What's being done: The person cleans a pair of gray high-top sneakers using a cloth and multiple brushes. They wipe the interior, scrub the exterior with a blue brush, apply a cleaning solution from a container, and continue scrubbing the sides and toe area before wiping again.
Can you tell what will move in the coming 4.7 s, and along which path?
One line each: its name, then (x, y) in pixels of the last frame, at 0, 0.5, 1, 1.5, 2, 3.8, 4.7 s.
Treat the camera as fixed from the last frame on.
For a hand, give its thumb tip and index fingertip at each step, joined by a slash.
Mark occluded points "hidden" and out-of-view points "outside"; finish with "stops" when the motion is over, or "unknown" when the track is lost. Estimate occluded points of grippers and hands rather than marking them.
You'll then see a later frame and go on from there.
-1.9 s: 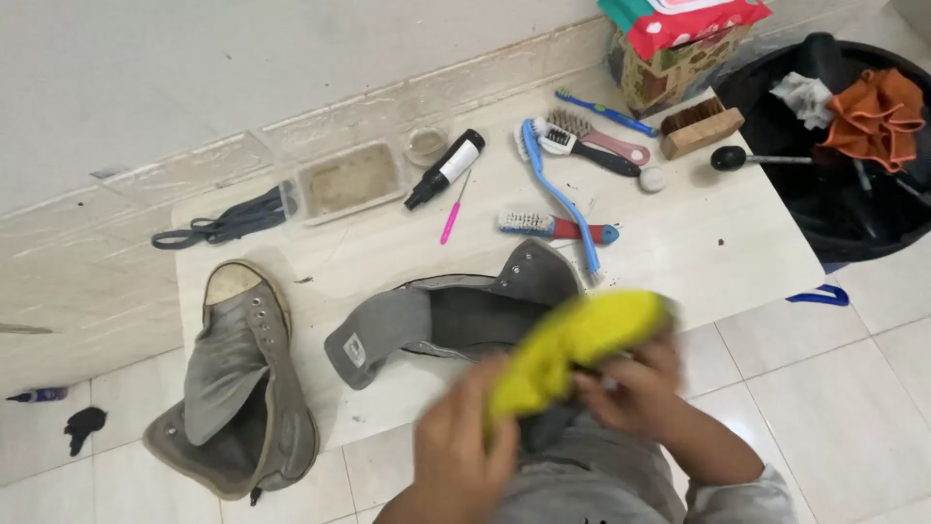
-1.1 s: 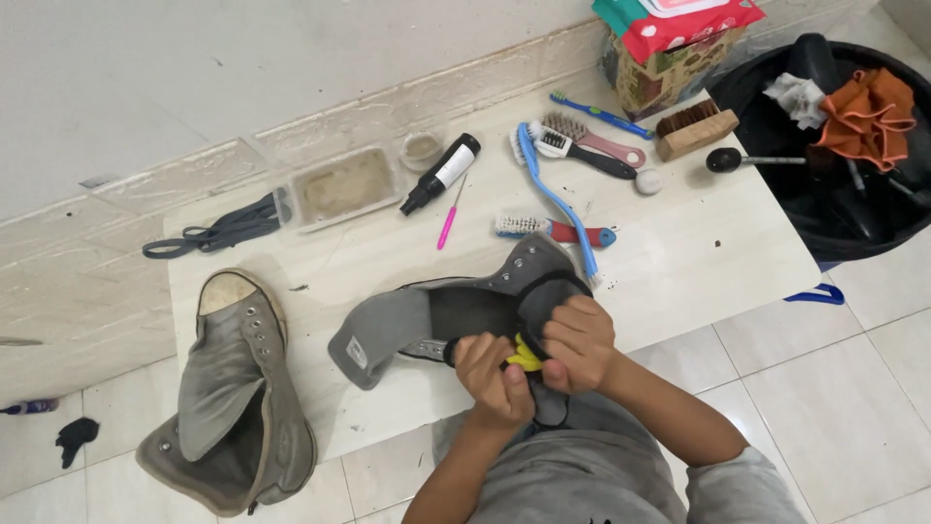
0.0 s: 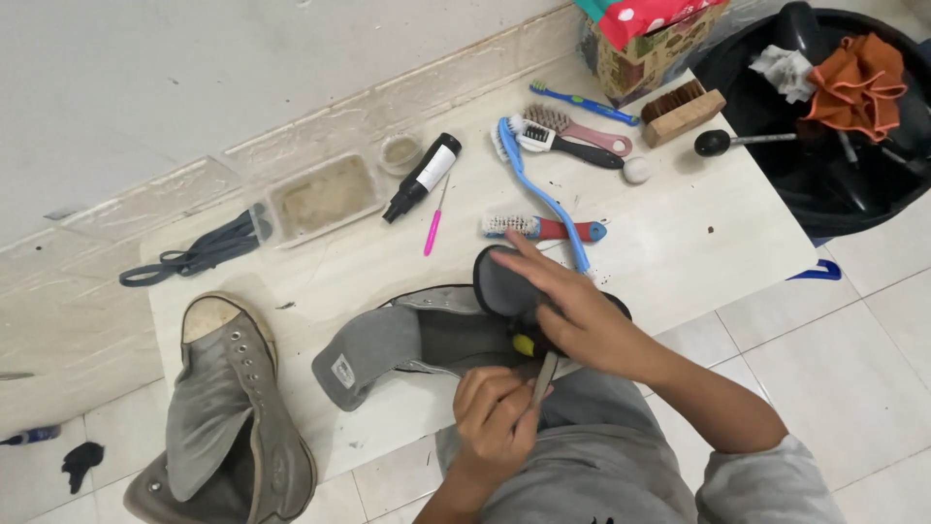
yellow and gray cloth: (527, 298) (610, 249) (509, 292) (553, 240) (668, 261) (689, 249) (689, 249)
gray high-top sneaker: (458, 338) (462, 336) (455, 342) (462, 339) (478, 332) stops
left hand: (544, 381)/(535, 394) (521, 387)/(534, 398) (528, 386)/(538, 399) (537, 398)/(534, 416) (598, 372)/(553, 350) outside (491, 517)/(486, 422)
right hand: (544, 310)/(495, 255) (635, 221)/(601, 187) (520, 296)/(536, 263) (565, 196)/(589, 234) (672, 247)/(675, 268) outside (475, 523)/(443, 521)

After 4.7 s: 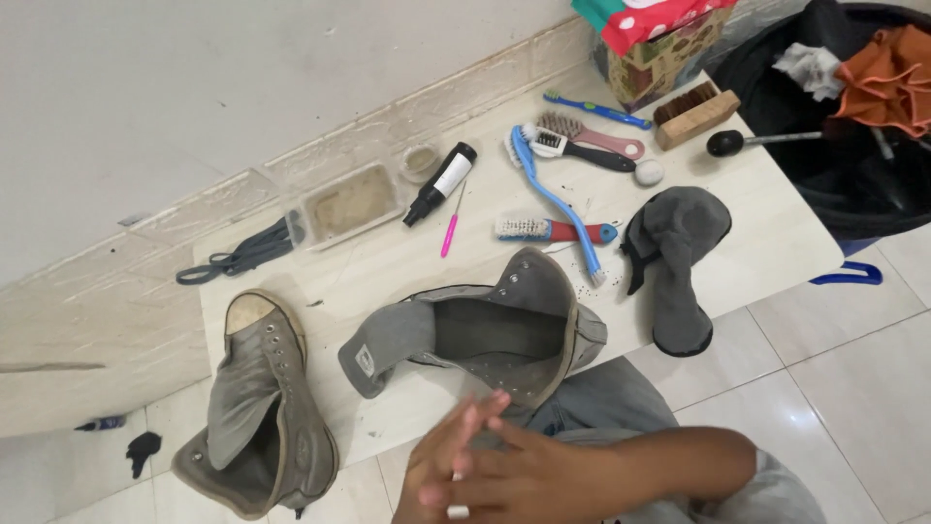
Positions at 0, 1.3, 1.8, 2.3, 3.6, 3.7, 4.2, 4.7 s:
gray high-top sneaker: (483, 329) (485, 324) (488, 339) (489, 328) (474, 320) (476, 320) (487, 306) (485, 309)
long light-blue brush: (556, 201) (580, 171) (727, 186) (754, 261) (432, 127) (461, 136) (673, 234) (696, 246)
left hand: (480, 489)/(480, 403) (594, 323)/(568, 315) (547, 334)/(543, 327) (546, 335)/(554, 329) (528, 337)/(506, 363) (527, 337)/(514, 361) (537, 307)/(545, 299) (577, 336)/(587, 303)
right hand: (478, 507)/(446, 500) (586, 184)/(579, 168) (691, 203)/(705, 155) (758, 275)/(759, 243) (403, 168)/(389, 174) (437, 174)/(391, 168) (622, 270)/(610, 228) (628, 255)/(625, 247)

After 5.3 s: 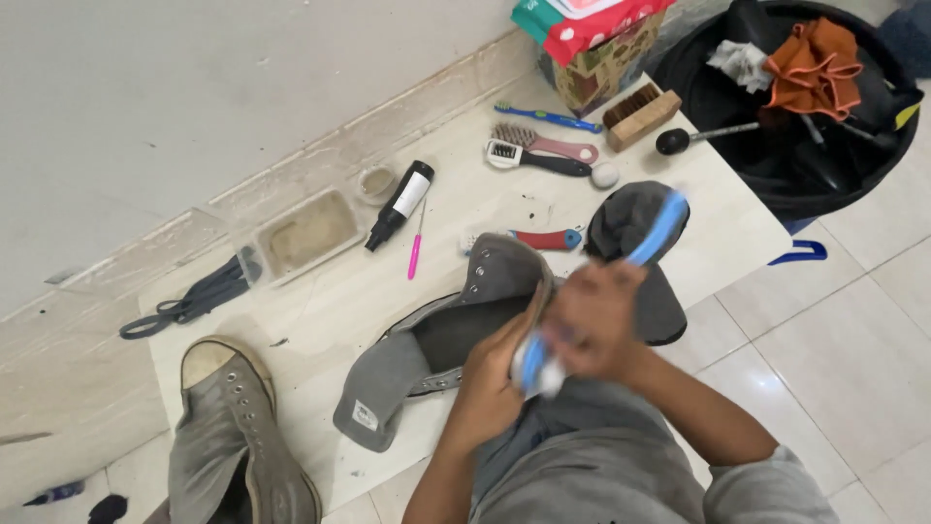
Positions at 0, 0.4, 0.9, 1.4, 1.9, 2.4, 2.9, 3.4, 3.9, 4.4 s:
long light-blue brush: (604, 291) (637, 240) (610, 284) (601, 300) (613, 281) (645, 238) (633, 235) (607, 283) (606, 290) (685, 219)
right hand: (575, 311)/(568, 309) (569, 280)/(570, 279) (557, 298)/(564, 297) (556, 298)/(568, 305) (554, 292)/(558, 300) (563, 277)/(570, 281) (560, 276)/(572, 283) (553, 283)/(569, 292) (561, 296)/(571, 305) (605, 226)/(613, 245)

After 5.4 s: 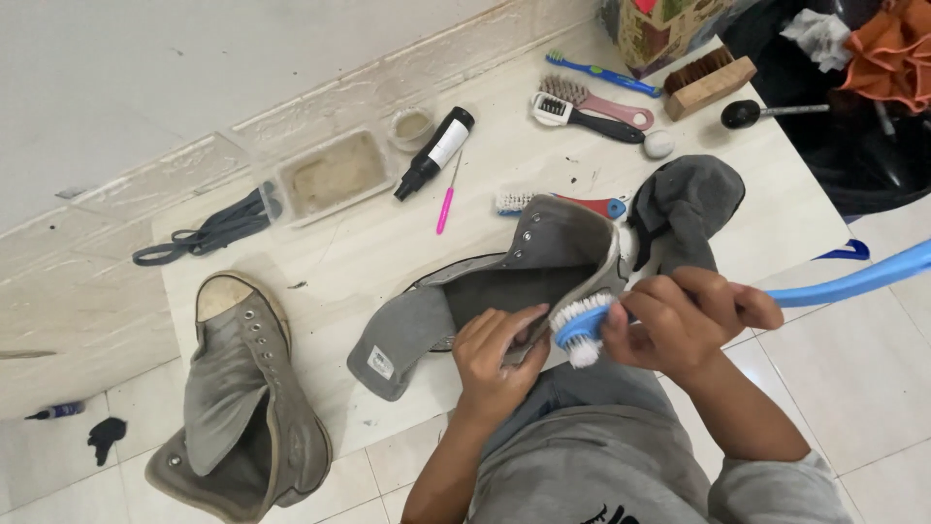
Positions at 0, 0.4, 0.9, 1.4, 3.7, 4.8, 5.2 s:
gray high-top sneaker: (498, 294) (494, 292) (493, 295) (498, 297) (502, 294) (518, 306) (536, 306)
long light-blue brush: (749, 301) (725, 307) (713, 277) (789, 223) (709, 260) (767, 207) (736, 241)
left hand: (544, 325)/(547, 314) (543, 315)/(547, 315) (541, 333)/(547, 330) (556, 323)/(550, 332) (578, 324)/(594, 292) (568, 347)/(590, 315) (659, 372)/(632, 323)
right hand: (620, 303)/(636, 300) (579, 310)/(603, 321) (590, 286)/(615, 318) (716, 210)/(719, 231) (642, 273)/(647, 289) (691, 203)/(694, 232) (682, 241)/(690, 267)

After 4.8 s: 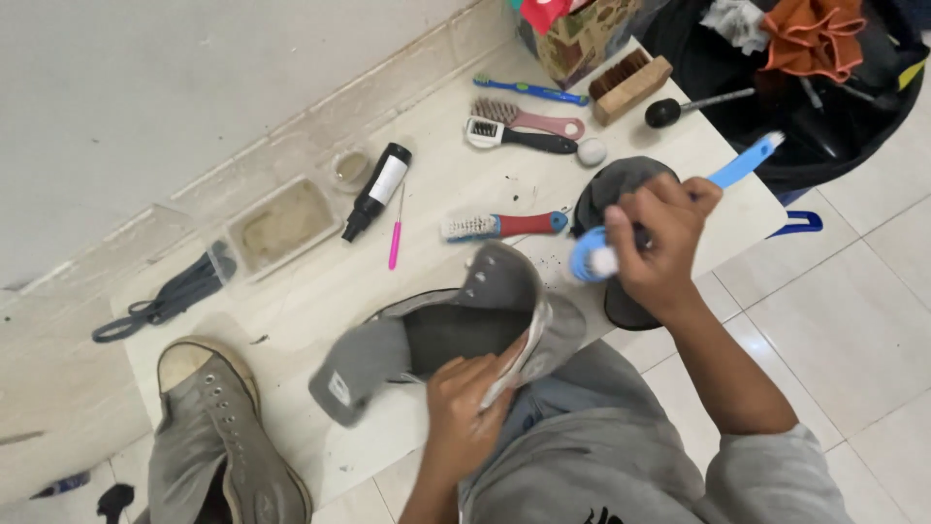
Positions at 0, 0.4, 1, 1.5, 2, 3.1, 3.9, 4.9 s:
gray high-top sneaker: (454, 335) (462, 337) (452, 344) (442, 341) (443, 350) (442, 354) (449, 361) (458, 347)
long light-blue brush: (676, 207) (651, 245) (606, 294) (598, 292) (562, 173) (262, 128) (609, 210) (623, 198)
left hand: (508, 369)/(525, 334) (589, 387)/(558, 341) (540, 394)/(543, 381) (532, 400)/(532, 400) (539, 395)/(529, 356) (538, 425)/(533, 356) (528, 370)/(528, 323) (547, 375)/(548, 317)
right hand: (606, 211)/(615, 238) (599, 251)/(614, 274) (561, 321)/(573, 334) (549, 328)/(562, 341) (488, 192)/(504, 195) (266, 171)/(248, 195) (581, 281)/(556, 267) (554, 284)/(570, 300)

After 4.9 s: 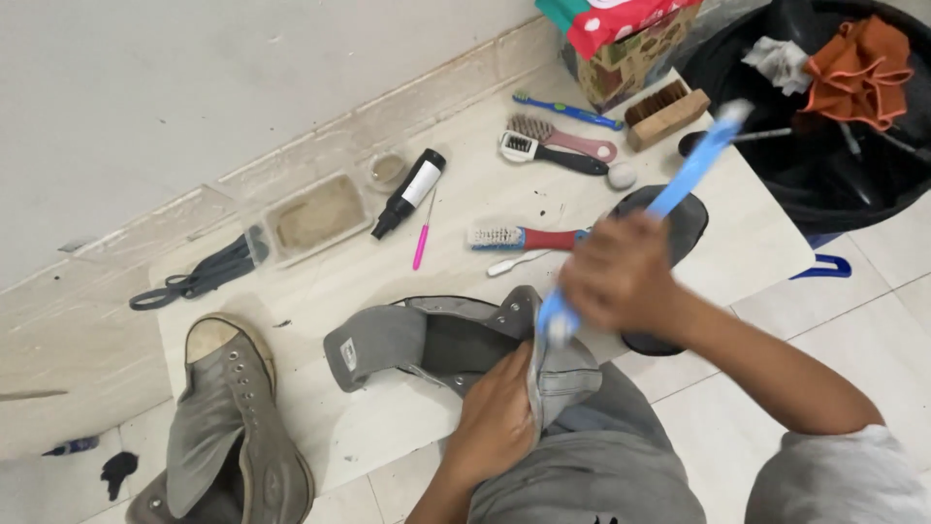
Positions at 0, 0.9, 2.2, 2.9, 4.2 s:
long light-blue brush: (640, 230) (614, 286) (599, 237) (593, 214) (565, 264)
left hand: (552, 393)/(557, 337) (544, 399)/(552, 363) (521, 389)/(518, 347) (517, 391)/(515, 381) (515, 379)/(502, 370)
right hand: (567, 306)/(580, 323) (543, 323)/(559, 335) (527, 320)/(536, 327) (520, 276)/(531, 288) (502, 289)/(517, 301)

